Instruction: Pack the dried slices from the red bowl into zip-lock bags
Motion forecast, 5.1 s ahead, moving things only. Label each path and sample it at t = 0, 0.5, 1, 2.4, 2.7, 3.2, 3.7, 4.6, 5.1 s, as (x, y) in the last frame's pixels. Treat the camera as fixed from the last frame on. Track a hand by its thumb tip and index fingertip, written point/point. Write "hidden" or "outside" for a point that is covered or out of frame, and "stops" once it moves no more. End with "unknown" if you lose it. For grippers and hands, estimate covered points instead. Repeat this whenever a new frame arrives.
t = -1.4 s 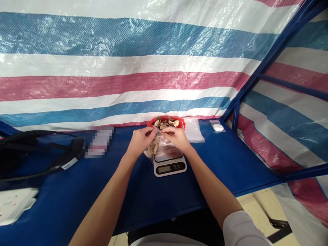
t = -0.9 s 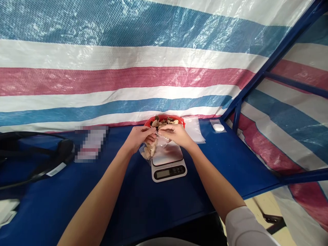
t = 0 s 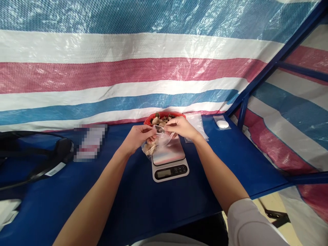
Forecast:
clear zip-lock bag: (155, 141) (156, 139) (155, 140) (156, 140) (156, 139) (153, 129) (158, 120) (161, 115) (161, 112)
left hand: (159, 131)/(156, 135) (160, 128)/(155, 136) (154, 132)/(151, 135) (160, 142)/(160, 126) (159, 141)/(159, 127) (151, 134)/(148, 131) (157, 122)/(154, 118) (155, 111)/(150, 111) (158, 105)/(153, 106)
right hand: (163, 129)/(164, 131) (162, 130)/(161, 133) (164, 132)/(164, 135) (158, 134)/(161, 138) (161, 131)/(159, 133) (166, 122)/(163, 122) (169, 113)/(168, 114) (171, 115)/(171, 116) (172, 114)/(172, 115)

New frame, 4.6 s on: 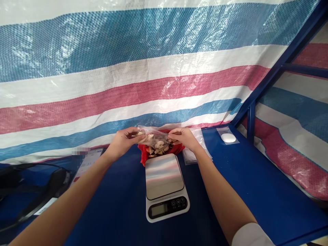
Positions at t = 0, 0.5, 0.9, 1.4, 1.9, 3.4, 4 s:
clear zip-lock bag: (155, 137) (155, 134) (157, 132) (156, 136) (153, 132) (149, 127) (149, 128)
left hand: (147, 136)/(144, 134) (149, 130)/(147, 129) (150, 125)/(149, 127) (151, 128)/(148, 129) (148, 123)/(147, 125) (140, 125)/(139, 127) (141, 126)/(140, 129)
right hand: (167, 136)/(168, 136) (168, 134)/(169, 135) (172, 131)/(173, 131) (169, 134)/(169, 136) (167, 134)/(168, 133) (164, 133)/(162, 132) (165, 133)/(164, 133)

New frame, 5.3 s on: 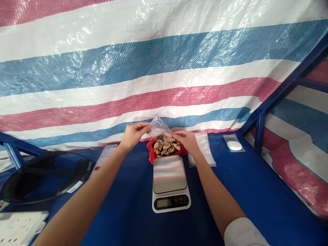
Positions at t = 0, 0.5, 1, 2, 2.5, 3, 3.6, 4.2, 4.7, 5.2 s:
clear zip-lock bag: (159, 128) (162, 130) (159, 128) (152, 132) (153, 134) (151, 133) (150, 132) (149, 132) (146, 134) (144, 138)
left hand: (153, 127)/(152, 127) (156, 129)/(154, 129) (153, 125)/(151, 126) (145, 129)/(145, 129) (145, 131)/(144, 131) (143, 131)/(142, 130) (141, 128)/(141, 128) (140, 127)/(140, 128) (135, 129)/(135, 130) (137, 141)/(139, 136)
right hand: (173, 136)/(173, 135) (175, 134)/(175, 134) (173, 135)/(171, 135) (166, 137)/(166, 137) (168, 139)/(168, 139) (165, 140)/(167, 139) (165, 138)/(167, 136) (162, 137)/(162, 136) stops

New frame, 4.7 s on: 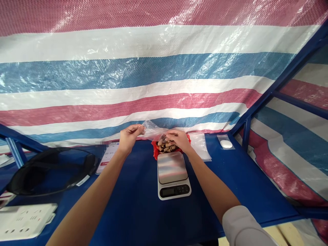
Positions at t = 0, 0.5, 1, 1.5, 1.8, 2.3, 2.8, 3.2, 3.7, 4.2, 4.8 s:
clear zip-lock bag: (153, 131) (152, 135) (160, 146) (165, 155) (166, 157) (166, 155) (180, 152) (201, 147) (200, 142) (199, 144) (199, 145)
left hand: (145, 127)/(144, 128) (147, 137)/(147, 133) (155, 145)/(155, 145) (155, 151)/(157, 149) (156, 151)/(156, 152) (167, 149)/(167, 146) (184, 142)/(183, 141) (195, 140)/(194, 142) (204, 155)/(205, 152) (205, 162)/(204, 157) (206, 163)/(205, 157)
right hand: (166, 135)/(165, 134) (166, 135)/(166, 134) (173, 145)/(172, 139) (177, 153)/(176, 149) (178, 152)/(178, 149) (176, 152)/(175, 148) (193, 146)/(192, 140) (205, 139)/(203, 137) (202, 131)/(201, 131) (205, 134)/(200, 130) (196, 142)/(193, 139)

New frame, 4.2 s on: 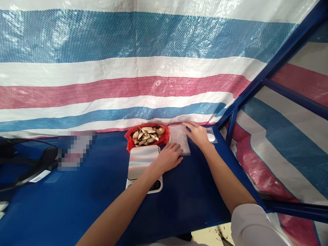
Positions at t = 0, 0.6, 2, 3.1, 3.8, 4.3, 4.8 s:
left hand: (182, 158)/(182, 152) (183, 159)/(184, 152) (168, 160)/(169, 153) (126, 161)/(126, 150) (126, 161)/(126, 150) (126, 162)/(126, 151) (121, 156)/(122, 147)
right hand: (185, 128)/(181, 123) (176, 137)/(174, 133) (178, 146)/(174, 142) (168, 161)/(166, 150) unknown

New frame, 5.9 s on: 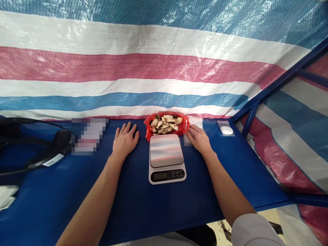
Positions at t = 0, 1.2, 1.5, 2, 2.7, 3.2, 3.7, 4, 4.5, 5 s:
clear zip-lock bag: (194, 130) (202, 126) (182, 132) (172, 138) (153, 143) (151, 136) (149, 140) (150, 137) (153, 129) (154, 129)
right hand: (187, 133)/(185, 128) (210, 124)/(206, 121) (188, 127)/(184, 127) (178, 131)/(177, 132) (156, 125)/(153, 118) (159, 122)/(157, 123) (157, 126)/(154, 127) (163, 125)/(159, 126) (164, 125)/(161, 127) (164, 123)/(161, 123)

